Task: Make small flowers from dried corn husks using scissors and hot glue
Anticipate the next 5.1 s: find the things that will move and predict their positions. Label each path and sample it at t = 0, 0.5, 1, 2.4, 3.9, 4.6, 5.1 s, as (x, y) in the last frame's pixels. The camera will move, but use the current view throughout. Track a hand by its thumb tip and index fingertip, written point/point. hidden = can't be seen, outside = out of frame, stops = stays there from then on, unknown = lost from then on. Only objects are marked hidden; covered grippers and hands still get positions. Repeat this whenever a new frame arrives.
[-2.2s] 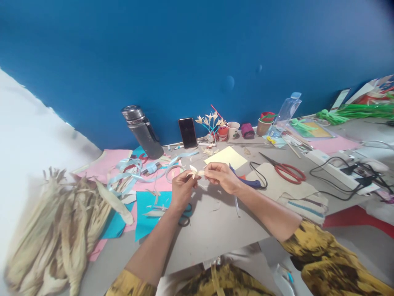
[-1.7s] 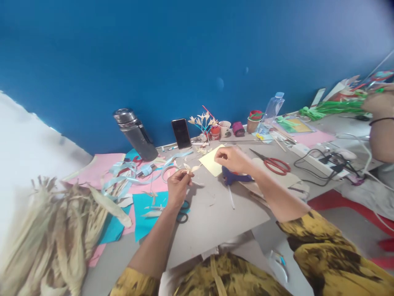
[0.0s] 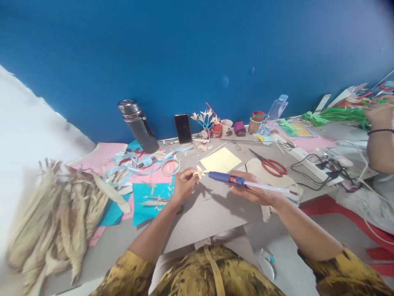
blue hot glue gun: (227, 178) (225, 179) (226, 179) (226, 179) (236, 169) stops
right hand: (230, 188)/(231, 189) (230, 189)/(233, 191) (229, 189)/(233, 191) (228, 187)/(235, 190) (205, 176)/(201, 175) stops

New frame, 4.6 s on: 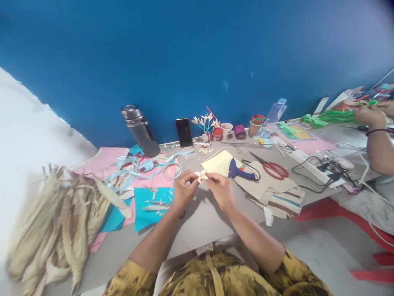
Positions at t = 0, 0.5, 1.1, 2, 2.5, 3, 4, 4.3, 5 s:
small corn husk flower: (201, 176) (203, 176) (195, 170) (192, 168) (193, 168) (198, 173) (195, 171) (192, 166) (211, 181)
left hand: (201, 178)/(201, 181) (201, 178)/(200, 180) (193, 174)/(193, 176) (192, 174)/(191, 177) (193, 173)/(192, 175) (195, 176)/(196, 181) (194, 176)/(193, 178) (194, 172)/(193, 175) (208, 184)/(208, 184)
right hand: (204, 179)/(202, 179) (205, 178)/(204, 179) (219, 197)/(217, 199) (232, 202)/(230, 203) (233, 202)/(230, 203) (232, 202)/(230, 203) (232, 202)/(229, 203) (233, 201)/(229, 201) (213, 175)/(213, 180)

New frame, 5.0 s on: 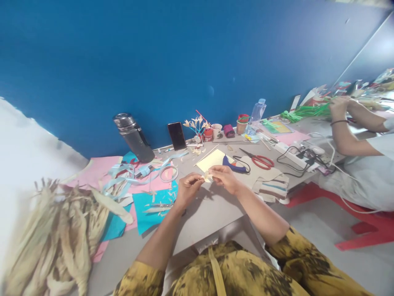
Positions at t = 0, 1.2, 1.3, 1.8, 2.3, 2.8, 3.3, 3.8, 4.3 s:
small corn husk flower: (207, 177) (214, 168) (211, 168) (203, 174) (195, 170) (185, 165) (190, 166) (210, 161) (191, 166)
left hand: (205, 180)/(204, 181) (180, 169)/(183, 175) (187, 170)/(189, 172) (203, 181)/(201, 179) (194, 174)/(194, 175) (187, 171)/(185, 172) (192, 172)/(190, 174) (215, 164)/(211, 164) (193, 173)/(191, 174)
right hand: (208, 171)/(209, 176) (215, 171)/(218, 169) (212, 172)/(214, 170) (205, 174)/(206, 173) (225, 167)/(223, 167) (234, 170)/(232, 166) (234, 165)/(234, 163) (235, 169)/(231, 165) (234, 182)/(232, 183)

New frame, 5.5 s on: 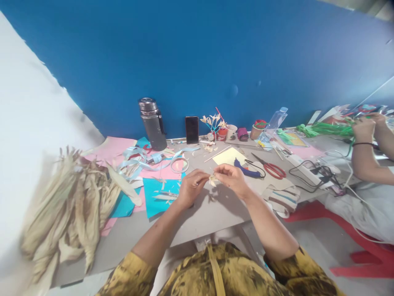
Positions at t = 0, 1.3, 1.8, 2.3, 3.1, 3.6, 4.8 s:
small corn husk flower: (213, 179) (237, 168) (237, 170) (227, 168) (233, 172) (214, 159) (189, 163)
left hand: (208, 178)/(212, 178) (168, 162)/(159, 179) unknown
right hand: (215, 175)/(214, 172) (241, 169)/(242, 169) (239, 170)/(240, 171) (231, 168)/(231, 167) (234, 168)/(234, 172) (214, 155)/(214, 159) (210, 181)/(212, 180)

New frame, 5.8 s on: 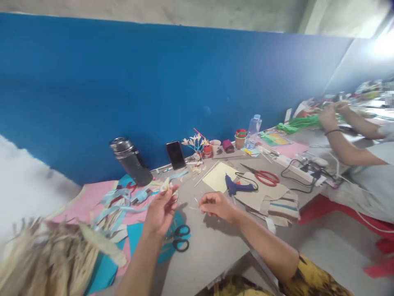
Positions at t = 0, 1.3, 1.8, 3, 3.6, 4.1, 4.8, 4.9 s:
small corn husk flower: (167, 186) (164, 187) (165, 187) (167, 187) (171, 187) (175, 186) stops
thin corn husk strip: (196, 206) (181, 199) (181, 198) (182, 198) stops
left hand: (174, 190)/(172, 190) (171, 191)/(170, 190) (172, 191)/(171, 190) (175, 191)/(172, 191) (177, 191)/(174, 192) (180, 192)/(178, 191) (180, 192)/(181, 194) (181, 192)/(181, 194)
right hand: (202, 209)/(200, 209) (184, 199)/(185, 205) (185, 199)/(185, 204) stops

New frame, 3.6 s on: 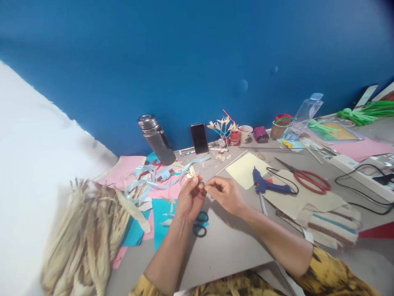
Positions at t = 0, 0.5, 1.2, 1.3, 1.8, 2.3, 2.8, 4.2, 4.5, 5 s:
small corn husk flower: (192, 173) (196, 173) (196, 175) (197, 175) (211, 167) (217, 161) (216, 163) (211, 170) (207, 180) (208, 170)
thin corn husk strip: (204, 185) (206, 185) (205, 186) (206, 186) (211, 181) (215, 182) (213, 180) (214, 183) hidden hidden
left hand: (198, 178)/(195, 177) (202, 180)/(200, 177) (202, 180)/(202, 181) (203, 180)/(202, 182) (212, 185)/(208, 175) (214, 188)/(218, 190) (210, 187)/(214, 185) (216, 189)/(218, 190) (213, 184)/(217, 190) (212, 187)/(213, 184)
right hand: (208, 189)/(207, 193) (209, 187)/(208, 192) (208, 189)/(208, 194) (208, 188)/(207, 194) (214, 178)/(211, 181) (214, 178)/(212, 178) (216, 176)/(212, 177) (214, 179)/(211, 182) (214, 182)/(210, 185) (213, 180)/(210, 181)

